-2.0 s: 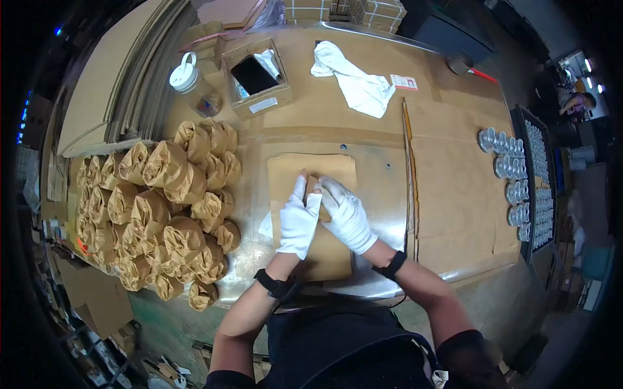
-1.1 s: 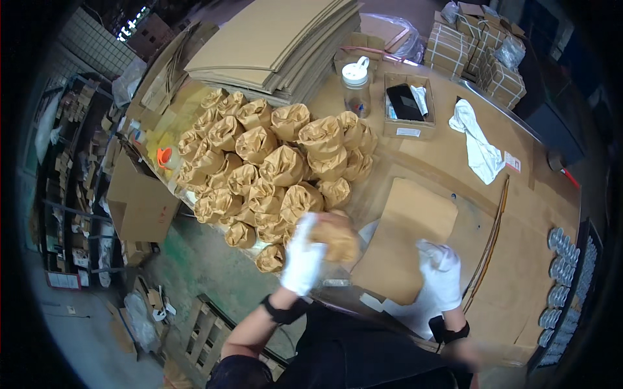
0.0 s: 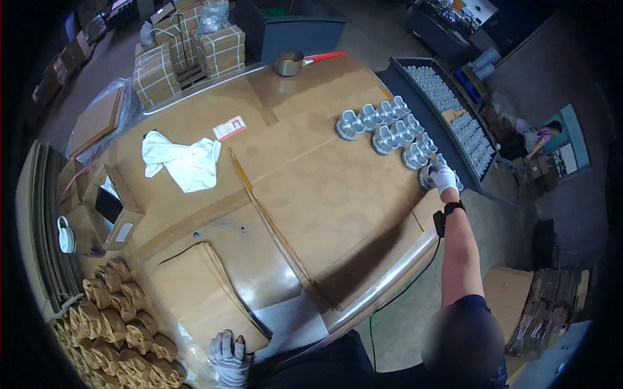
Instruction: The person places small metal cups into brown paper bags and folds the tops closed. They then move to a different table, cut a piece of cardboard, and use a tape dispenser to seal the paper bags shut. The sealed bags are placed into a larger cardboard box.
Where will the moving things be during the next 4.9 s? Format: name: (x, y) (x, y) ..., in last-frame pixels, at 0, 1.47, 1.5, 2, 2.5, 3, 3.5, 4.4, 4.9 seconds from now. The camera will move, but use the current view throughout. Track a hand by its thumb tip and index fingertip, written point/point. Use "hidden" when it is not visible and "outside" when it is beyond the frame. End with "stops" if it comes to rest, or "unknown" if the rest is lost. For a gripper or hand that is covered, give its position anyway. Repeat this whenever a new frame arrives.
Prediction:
small metal cup: (428, 178) (207, 364) (207, 364) hidden hidden hidden hidden hidden hidden
small metal cup: (439, 167) (345, 216) (345, 216) (345, 216) (345, 216) (345, 216) (345, 216) (345, 212) (226, 325)
brown wrapping paper: (206, 300) (207, 307) (206, 309) (203, 304) (191, 288) (202, 282) (175, 298) (122, 259) (122, 259)
left hand: (249, 354)/(242, 337) (254, 356)/(248, 348) (254, 359)/(246, 350) (204, 301)/(184, 288) (189, 292)/(174, 279) (199, 288)/(180, 274) (178, 297)/(170, 288) (250, 347)/(245, 341) (250, 355)/(246, 349)
right hand: (432, 170)/(433, 163) (233, 331)/(232, 325) (228, 333)/(228, 329) (224, 315)/(198, 287) (206, 293)/(181, 273) (218, 279)/(203, 264) (192, 317)/(176, 302) (340, 223)/(353, 210) (222, 327)/(220, 316)

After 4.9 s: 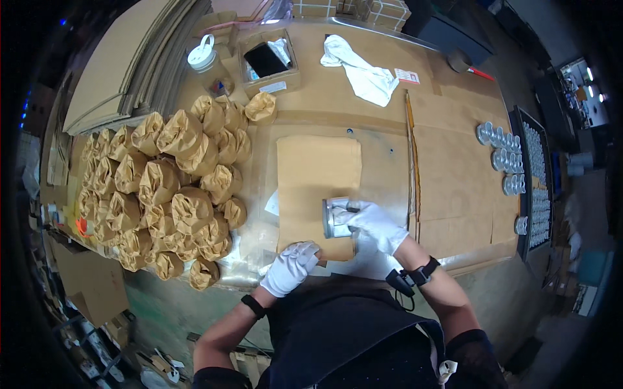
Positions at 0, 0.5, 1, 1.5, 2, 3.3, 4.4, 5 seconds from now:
brown wrapping paper: (317, 194) (318, 190) (321, 164) (328, 168) (306, 170) (295, 108) stops
small metal cup: (498, 159) (498, 159) (498, 159) (498, 159) (498, 159) (467, 175) hidden hidden
small metal cup: (508, 161) (508, 161) (508, 161) (508, 161) (508, 161) (487, 163) (465, 178) (465, 178)
brown wrapping paper: hidden hidden hidden hidden hidden (309, 191) (325, 211) (324, 169)
left hand: (313, 265)/(315, 257) (310, 178)/(308, 167) (319, 168)/(307, 144) (325, 161)/(311, 149) (298, 172)/(290, 158) (317, 258)/(323, 244) (312, 210)/(312, 199) (323, 182)/(311, 155)
right hand: (334, 217)/(330, 209) (321, 205)/(322, 173) (326, 178)/(329, 140) (322, 178)/(332, 149) (319, 188)/(319, 177) (475, 174)/(479, 173) (329, 210)/(343, 193) (330, 180)/(330, 146)

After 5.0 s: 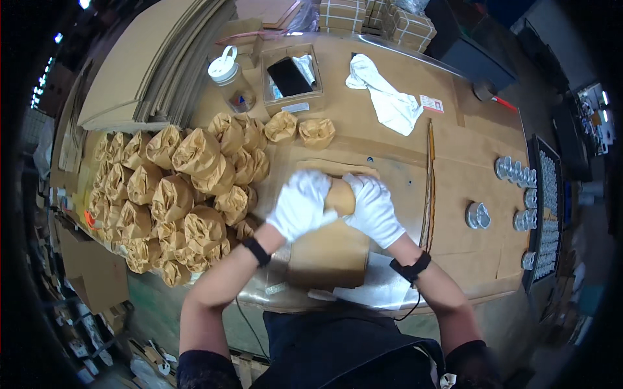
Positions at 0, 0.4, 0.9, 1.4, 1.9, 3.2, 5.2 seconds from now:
brown wrapping paper: (339, 196) (329, 198) (333, 203) (298, 163) (276, 122) stops
brown wrapping paper: hidden hidden hidden hidden (333, 220) (338, 232) (313, 127)
left hand: (337, 210)/(327, 182) (306, 190)/(306, 180) (323, 205)/(319, 189) (285, 159)/(281, 148) (308, 229)/(310, 214) (344, 238)/(335, 215) (320, 186)/(327, 157)
right hand: (344, 208)/(347, 176) (337, 213)/(348, 183) (347, 211)/(349, 197) (332, 211)/(323, 195) (448, 209)/(450, 206) (344, 247)/(346, 209) (521, 214)/(523, 216)

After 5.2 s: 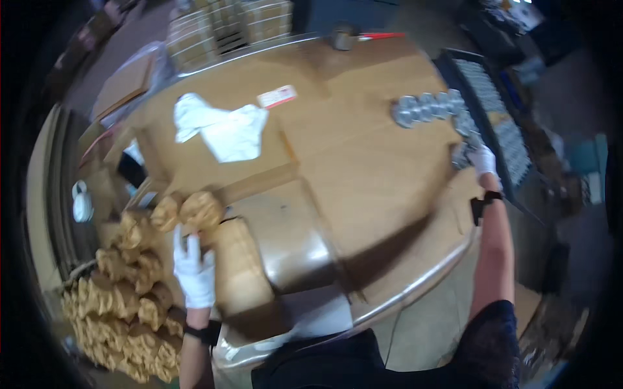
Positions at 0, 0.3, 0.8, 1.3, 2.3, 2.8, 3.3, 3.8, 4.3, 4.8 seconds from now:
brown wrapping paper: (201, 211) (204, 199) (195, 193) stops
small metal cup: (461, 156) (467, 157) (403, 214) (367, 252) hidden hidden hidden hidden hidden hidden
small metal cup: hidden (478, 147) (424, 184) (399, 208) (399, 208) (399, 208) (399, 208) (399, 208) (394, 202) (385, 210)
brown wrapping paper: (243, 277) (243, 277) (243, 277) (246, 272) (242, 281) (223, 260) (225, 263) (193, 226) (158, 204) (158, 204)
left hand: (208, 255)/(193, 229) (208, 219)/(197, 188) (251, 330)/(249, 318) (270, 336)/(268, 328) (239, 302)/(215, 278) (206, 270)/(199, 253) (208, 271)/(203, 257) (176, 232)/(171, 220) (229, 290)/(217, 277) (272, 333)/(269, 324)
right hand: (465, 147)/(469, 146) (473, 152)/(474, 146) (418, 192)/(424, 192) (380, 229)/(394, 220) (257, 300)/(230, 263) (233, 275)/(212, 247) (236, 268)/(230, 258) (230, 287)/(217, 279) (387, 196)/(393, 198) (382, 202)/(394, 200)

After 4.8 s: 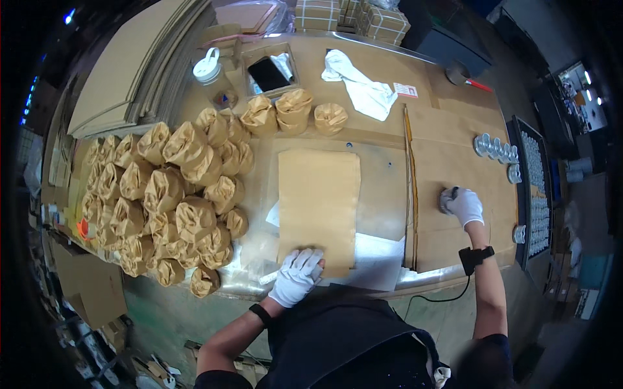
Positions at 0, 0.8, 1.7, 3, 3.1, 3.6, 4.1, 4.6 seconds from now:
brown wrapping paper: (318, 211) (323, 204) (327, 189) (249, 262) stops
small metal cup: (483, 145) (483, 145) (483, 145) (483, 145) (478, 144) (439, 198) (391, 215) hidden
small metal cup: (494, 149) (494, 149) (494, 149) (494, 149) (492, 146) (455, 182) (450, 187) (450, 187)
brown wrapping paper: hidden hidden hidden (317, 200) (317, 200) (317, 200) (316, 210) (323, 212)
left hand: (319, 273)/(323, 262) (327, 205)/(317, 182) (324, 188)/(315, 169) (316, 266)/(327, 256) (312, 277)/(321, 257) (320, 267)/(326, 259) (323, 273)/(328, 267) (308, 215)/(305, 203)
right hand: (447, 196)/(455, 198) (321, 221)/(324, 186) (342, 198)/(335, 174) (486, 147)/(487, 150) (480, 147)/(483, 147) (440, 199)/(444, 195) (385, 223)/(384, 215) (323, 225)/(324, 197)

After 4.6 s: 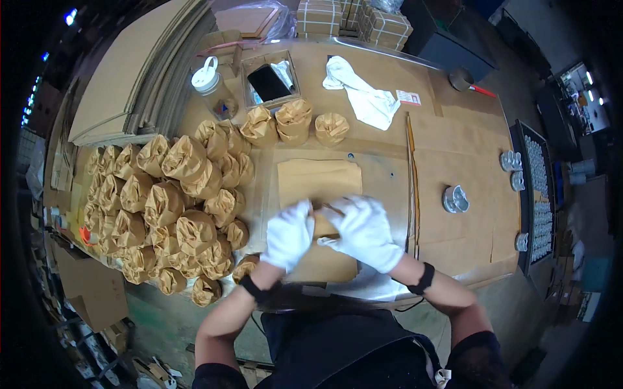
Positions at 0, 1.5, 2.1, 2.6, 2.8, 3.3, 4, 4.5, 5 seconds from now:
small metal cup: (455, 199) (455, 199) (455, 199) (453, 199) (452, 200) (326, 255) hidden hidden hidden
brown wrapping paper: (324, 224) (308, 206) (123, 176) (151, 162) stops
brown wrapping paper: hidden hidden (318, 219) (318, 219) (318, 219) (322, 215) (329, 191) (324, 196) (314, 202)
left hand: (310, 225)/(306, 213) (307, 211)/(294, 193) (126, 175)/(115, 164) (322, 281)/(328, 266) (323, 283)/(329, 272) (316, 269)/(319, 258) (327, 190)/(312, 169) (327, 197)/(312, 176) (310, 209)/(301, 195)
right hand: (324, 237)/(326, 210) (318, 221)/(316, 203) (366, 216)/(361, 211) (455, 210)/(465, 205) (451, 203)/(459, 201) (325, 250)/(325, 247) (336, 207)/(335, 168) (330, 212)/(329, 180) (317, 222)/(313, 214)

